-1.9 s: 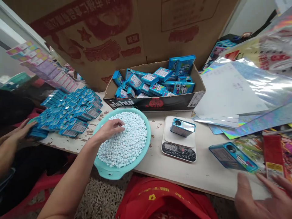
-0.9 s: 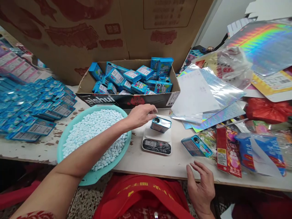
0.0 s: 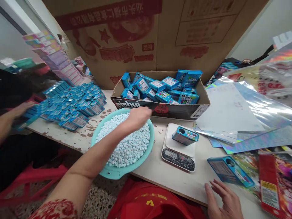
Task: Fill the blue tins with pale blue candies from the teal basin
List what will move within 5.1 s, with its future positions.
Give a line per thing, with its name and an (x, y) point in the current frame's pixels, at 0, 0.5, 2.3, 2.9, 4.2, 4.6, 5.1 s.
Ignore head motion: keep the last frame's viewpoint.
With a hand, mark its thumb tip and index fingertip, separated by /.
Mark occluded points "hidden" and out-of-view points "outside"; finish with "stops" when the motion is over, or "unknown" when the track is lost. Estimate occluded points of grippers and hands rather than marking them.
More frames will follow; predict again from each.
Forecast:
blue candy tin: (185, 136) (185, 136) (93, 119) stops
blue candy tin: (230, 171) (230, 171) hidden (188, 136) (138, 128) (135, 126) (166, 126)
handful of pale blue candies: hidden hidden hidden hidden (126, 130) (124, 128) (115, 126)
left hand: (148, 118)/(149, 119) (129, 131)/(129, 132) (93, 118)/(87, 112) (132, 132)/(131, 127) (115, 122)/(122, 120) (118, 124)/(123, 121) (112, 117)/(114, 120)
right hand: (207, 184)/(210, 181) (204, 180)/(205, 177) unknown

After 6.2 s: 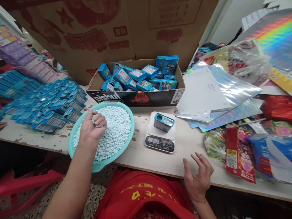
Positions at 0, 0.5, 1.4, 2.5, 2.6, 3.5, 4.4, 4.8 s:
blue candy tin: (164, 122) (164, 122) (164, 122) (164, 122) (164, 122) (164, 122) (124, 115) (114, 123)
left hand: (90, 109)/(93, 113) (89, 107)/(92, 110) (154, 91)/(154, 101) (84, 110)/(86, 107) (97, 117)/(100, 114) (114, 121)/(115, 119) (104, 116)/(105, 112) (93, 96)/(101, 97)
right hand: (185, 159)/(192, 155) (181, 157)/(187, 153) (180, 157)/(185, 152) (179, 156)/(184, 151) (179, 156)/(183, 152) (175, 148)/(187, 140) (128, 119)/(128, 111) (115, 127)/(117, 118)

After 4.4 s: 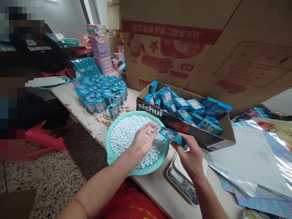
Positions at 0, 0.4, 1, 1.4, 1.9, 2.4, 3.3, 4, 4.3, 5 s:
blue candy tin: (172, 136) (163, 139) (162, 134) (166, 133) (98, 112) (92, 107) (129, 95) (131, 99) stops
blue candy tin: hidden hidden hidden hidden (198, 113) (177, 103) (187, 91) (193, 156) (186, 156) (155, 134)
left hand: (150, 125)/(152, 122) (165, 112)/(166, 114) (166, 105)/(163, 107) (158, 132)/(166, 117) (99, 110)/(91, 107) (108, 111)/(103, 102) (130, 98)/(131, 92) (147, 126)/(142, 123) (151, 129)/(147, 126) (150, 105)/(147, 112)
right hand: (173, 142)/(176, 135) (162, 143)/(165, 135) (163, 139)/(165, 131) (167, 138)/(169, 131) (192, 112)/(194, 109) (174, 106)/(180, 101) (184, 97)/(183, 89) (212, 149)/(185, 137) (202, 154)/(180, 143) (150, 136)/(155, 131)

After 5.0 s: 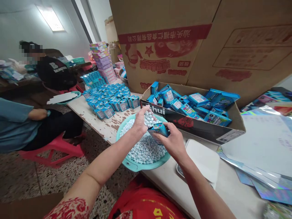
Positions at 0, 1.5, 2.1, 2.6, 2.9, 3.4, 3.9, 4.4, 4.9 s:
blue candy tin: (158, 130) (160, 130) (160, 129) (174, 133) (173, 134) (159, 132) (154, 126) (157, 125) (157, 124)
handful of pale blue candies: hidden hidden hidden hidden hidden (145, 114) (146, 119) (148, 115) (150, 116)
left hand: (150, 104)/(148, 111) (161, 103)/(156, 109) (162, 104)/(158, 109) (158, 126)/(156, 125) (156, 129)/(154, 130) (148, 102)/(148, 108) (152, 104)/(148, 110) (154, 98)/(149, 107) (159, 100)/(152, 105)
right hand: (154, 132)/(158, 127) (156, 129)/(160, 124) (156, 130)/(160, 124) (173, 134)/(179, 127) (174, 134)/(179, 129) (156, 132)/(161, 127) (151, 128)/(155, 124) (154, 127)/(159, 121) (154, 126)/(158, 121)

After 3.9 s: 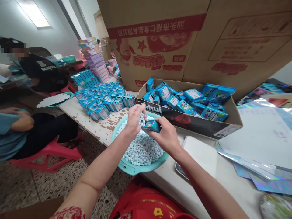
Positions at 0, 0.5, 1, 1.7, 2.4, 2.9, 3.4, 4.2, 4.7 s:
blue candy tin: (151, 127) (154, 125) (154, 124) (156, 126) (182, 137) (205, 149) stops
blue candy tin: hidden hidden hidden hidden (195, 105) (188, 106) (191, 90) (263, 188) (270, 204)
handful of pale blue candies: (142, 120) (144, 116) (146, 117) (151, 117) hidden hidden hidden hidden hidden
left hand: (147, 104)/(144, 110) (149, 97)/(145, 106) (154, 100)/(147, 104) (159, 102)/(152, 107) (154, 120)/(150, 122) (184, 103)/(182, 100) (186, 93)/(181, 92) (145, 130)/(145, 130) (149, 118)/(148, 118)
right hand: (148, 129)/(152, 124) (151, 127)/(155, 121) (150, 127)/(154, 121) (153, 130)/(157, 124) (185, 141)/(191, 134) (209, 153)/(220, 150) (231, 163)/(246, 161) (268, 195)/(280, 194) (279, 208)/(284, 210)

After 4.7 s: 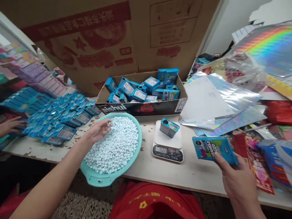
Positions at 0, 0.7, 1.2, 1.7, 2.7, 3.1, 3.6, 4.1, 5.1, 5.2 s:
blue candy tin: (169, 128) (169, 127) (142, 109) (87, 120) (86, 123) stops
blue candy tin: (214, 150) (222, 158) (205, 153) (188, 148) (164, 150) (139, 144) (111, 142) (109, 139) (114, 126) (114, 129)
handful of pale blue candies: hidden hidden hidden hidden hidden hidden (102, 131) (104, 128) (109, 119) (111, 120)
left hand: (113, 121)/(112, 122) (164, 119)/(170, 118) (138, 113)/(138, 104) (93, 116)/(87, 118) (107, 135)/(106, 131) (121, 128)/(120, 128) (98, 119)/(102, 121) (100, 114)/(102, 117) (107, 104)/(107, 106) (110, 105)/(108, 107)
right hand: (215, 151)/(221, 149) (224, 158)/(228, 157) unknown

